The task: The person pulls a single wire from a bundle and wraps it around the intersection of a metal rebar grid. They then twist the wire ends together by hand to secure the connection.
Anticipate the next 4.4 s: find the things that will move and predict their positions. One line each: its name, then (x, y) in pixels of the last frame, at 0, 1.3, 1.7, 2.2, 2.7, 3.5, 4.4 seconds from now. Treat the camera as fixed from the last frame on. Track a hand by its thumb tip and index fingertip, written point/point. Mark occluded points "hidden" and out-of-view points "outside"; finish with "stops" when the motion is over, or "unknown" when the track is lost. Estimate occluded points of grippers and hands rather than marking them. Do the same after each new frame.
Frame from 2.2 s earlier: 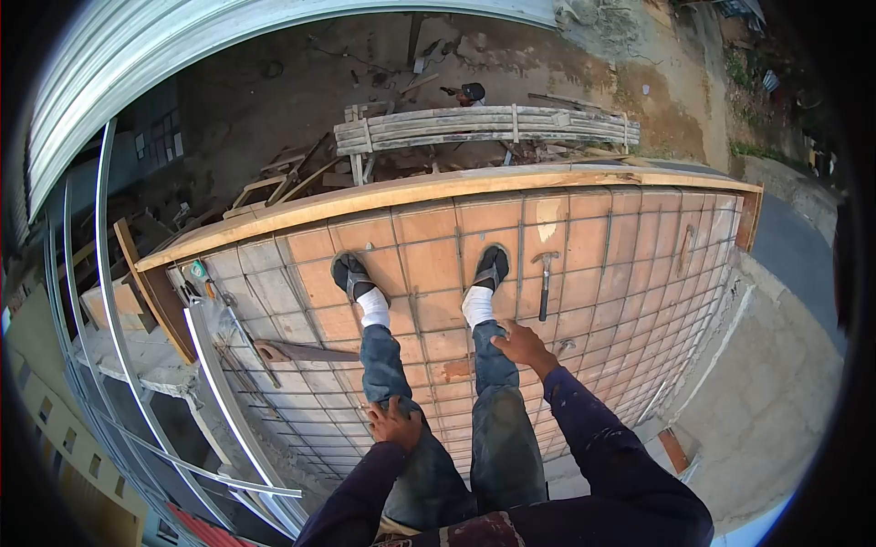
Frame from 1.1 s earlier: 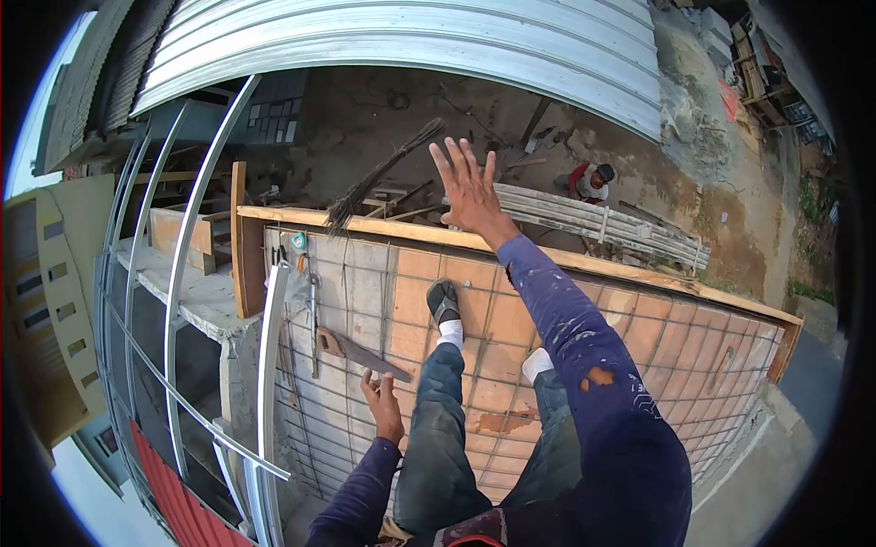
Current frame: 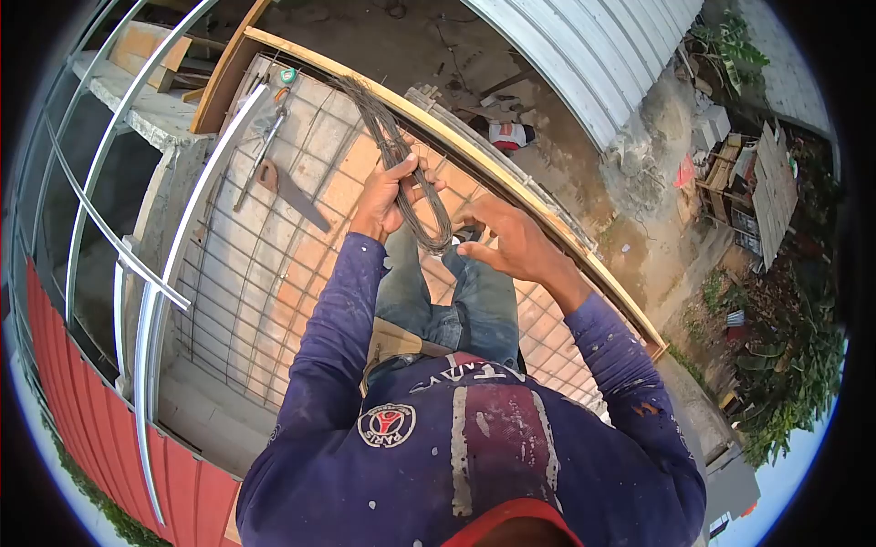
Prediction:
bundle of dark tie wire: (401, 164) (412, 232) (422, 249) (411, 258) (411, 268) (402, 267) (381, 254)
left hand: (414, 156)/(414, 142) (440, 242)/(441, 261) (445, 268)/(451, 288) (439, 271)/(446, 295) (445, 279)/(447, 300) (434, 277)/(431, 293) (412, 265)/(411, 285)
right hand: (465, 248)/(468, 222) (461, 372)/(466, 365) (439, 397)/(442, 388) (431, 394)/(438, 387) (445, 389)/(451, 384) (444, 390)/(452, 386) (419, 379)/(424, 370)

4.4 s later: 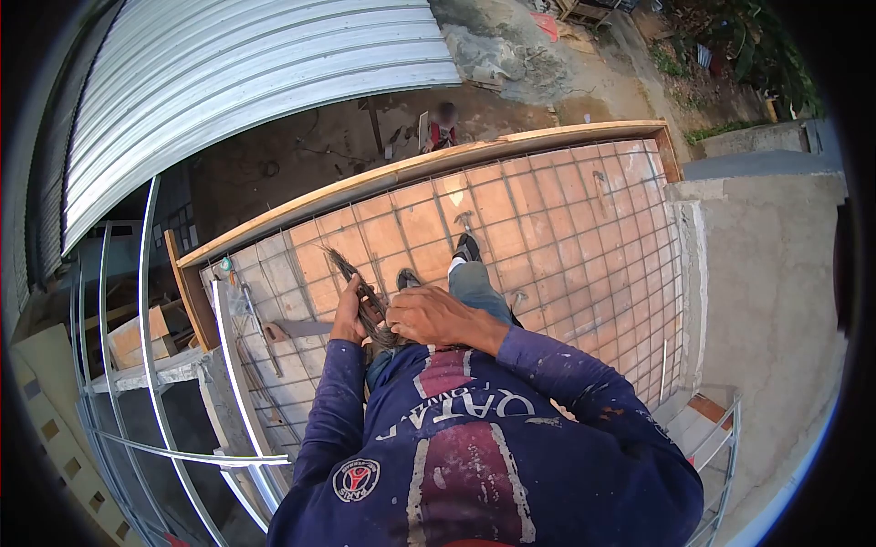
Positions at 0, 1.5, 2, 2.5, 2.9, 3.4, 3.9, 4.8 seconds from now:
bundle of dark tie wire: (364, 298) (382, 288) (374, 285) (364, 278) (360, 278) (348, 273) (354, 273) (323, 280)
single strand of tie wire: hidden hidden hidden hidden hidden (381, 301) (398, 299) (441, 275)
left hand: (352, 273)/(369, 286) (370, 254)/(394, 265) (364, 249)/(389, 260) (353, 246)/(377, 253) (352, 242)/(374, 254) (337, 246)/(358, 250) (337, 250)/(358, 253) (302, 261)/(321, 259)
right hand: (397, 331)/(394, 320) (414, 325)/(419, 317) (408, 323)/(409, 316) (413, 316)/(409, 311) (411, 326)/(412, 319) (411, 311)/(406, 304) (412, 306)/(409, 295) (498, 252)/(489, 253)

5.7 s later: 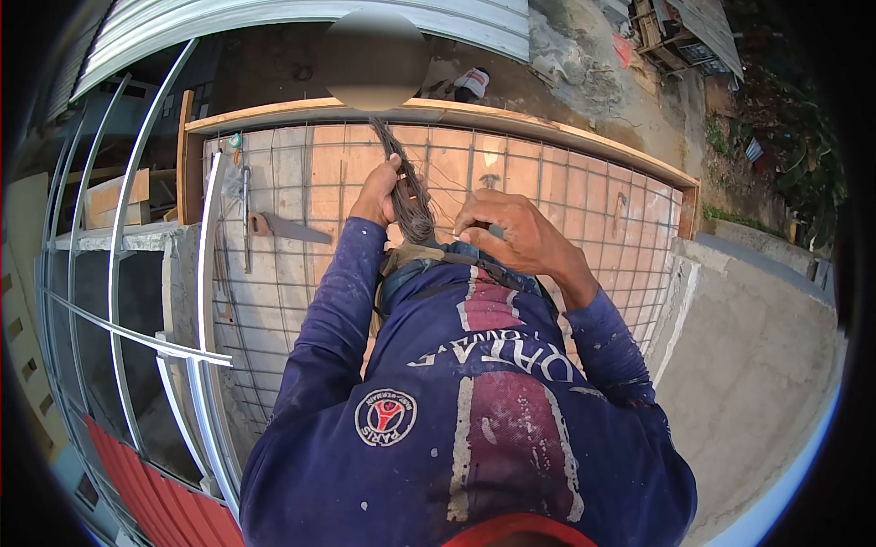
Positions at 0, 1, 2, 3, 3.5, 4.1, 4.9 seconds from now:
bundle of dark tie wire: (405, 187) (320, 201) (351, 192) stops
single strand of tie wire: (449, 205) (623, 199) (556, 184) (540, 52) (662, 113) (668, 135) (694, 219)
left hand: (393, 155)/(409, 167) (303, 180)/(304, 188) (538, 148)/(539, 151) (541, 36)/(545, 41) (646, 111)/(644, 120) (647, 137)/(643, 143) (608, 125)/(597, 120)
right hand: (468, 239)/(466, 234) (635, 212)/(630, 202) (569, 225)/(570, 211) (533, 184)/(530, 183) (683, 121)/(687, 118) (697, 138)/(700, 135) (755, 324)/(755, 321)

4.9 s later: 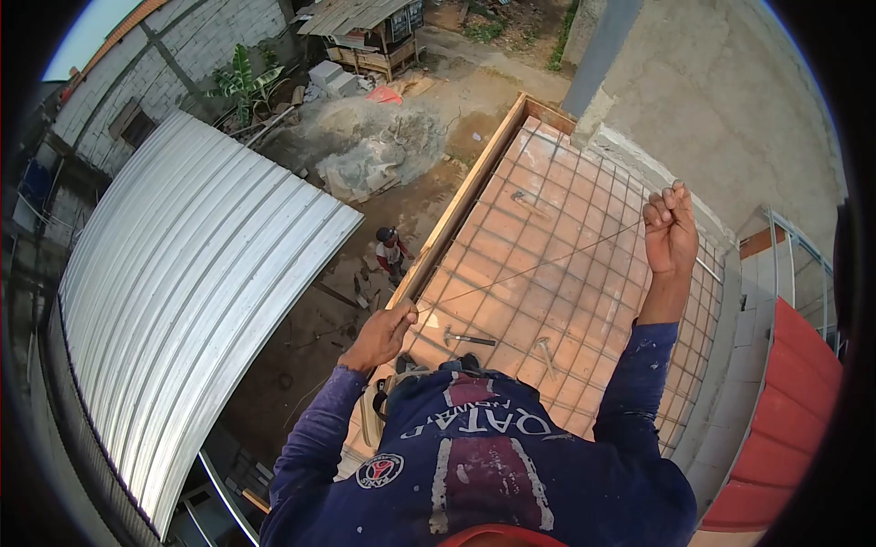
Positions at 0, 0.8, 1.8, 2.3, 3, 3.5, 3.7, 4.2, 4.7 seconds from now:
single strand of tie wire: (531, 268) (512, 290) (501, 283) (482, 291) (452, 250) (529, 238) (530, 246) (545, 270) (499, 297)
left hand: (414, 315)/(408, 319) (297, 329)/(296, 334) (427, 236)/(429, 232) (455, 256)/(453, 257) (441, 279)/(437, 281) (480, 338)/(474, 333) (491, 341)/(483, 338) (491, 350)/(492, 348) (449, 317)/(449, 322)
right hand: (678, 191)/(676, 188) (721, 236)/(724, 232) (491, 229)/(487, 229) (461, 245)/(455, 243) (479, 181)/(476, 181) (583, 133)/(584, 133) (574, 128)/(576, 129) (605, 154)/(608, 155) (576, 246)/(580, 245)

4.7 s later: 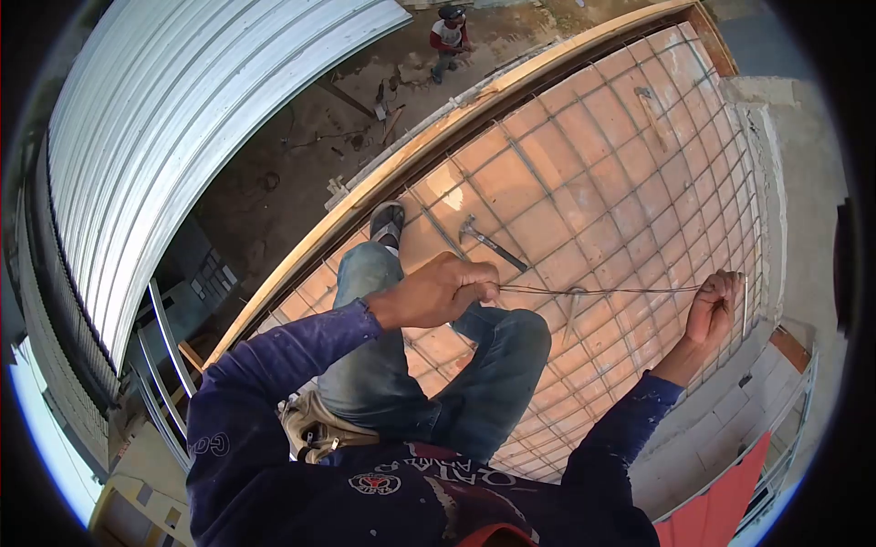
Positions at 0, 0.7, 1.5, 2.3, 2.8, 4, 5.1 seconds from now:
single strand of tie wire: (598, 290) (492, 191) (478, 141) (468, 123) (472, 104) (460, 106) (438, 163)
left hand: (491, 287)/(486, 293) (437, 168)/(441, 165) (399, 133)/(401, 128) (403, 129)/(403, 126) (405, 131)/(406, 130) (409, 138)/(412, 138) (408, 137)/(410, 139)
right hand: (735, 286)/(739, 288) (451, 171)/(459, 173) (417, 131)/(424, 134) (418, 125)/(424, 126) (407, 124)/(414, 124) (407, 129)/(412, 128) (452, 181)/(451, 185)

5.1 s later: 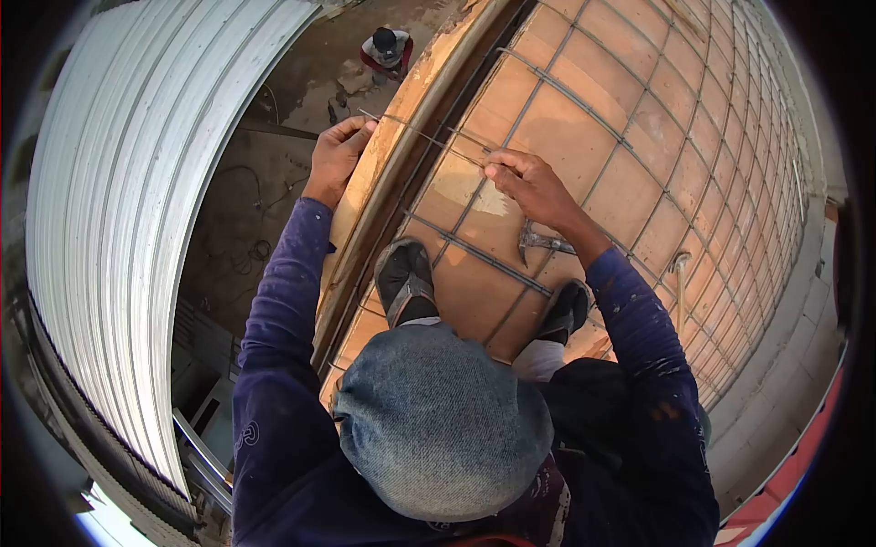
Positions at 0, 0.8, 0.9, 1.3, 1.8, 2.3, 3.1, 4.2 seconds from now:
single strand of tie wire: (445, 145) (507, 177) (506, 181) (515, 193) (493, 184) (496, 179) (501, 141) (493, 150)
left hand: (373, 124)/(378, 127) (492, 169)/(492, 164) (489, 168)/(490, 166) (496, 181)/(497, 179) (482, 182)/(476, 171) (474, 163)/(478, 170) (463, 124)/(467, 130) (472, 130)/(475, 136)
right hand: (487, 167)/(486, 175) (527, 192)/(527, 194) (526, 194)/(527, 197) (540, 207)/(538, 208) (543, 212)/(539, 207) (551, 203)/(552, 202) (568, 167)/(567, 167) (549, 183)/(542, 178)

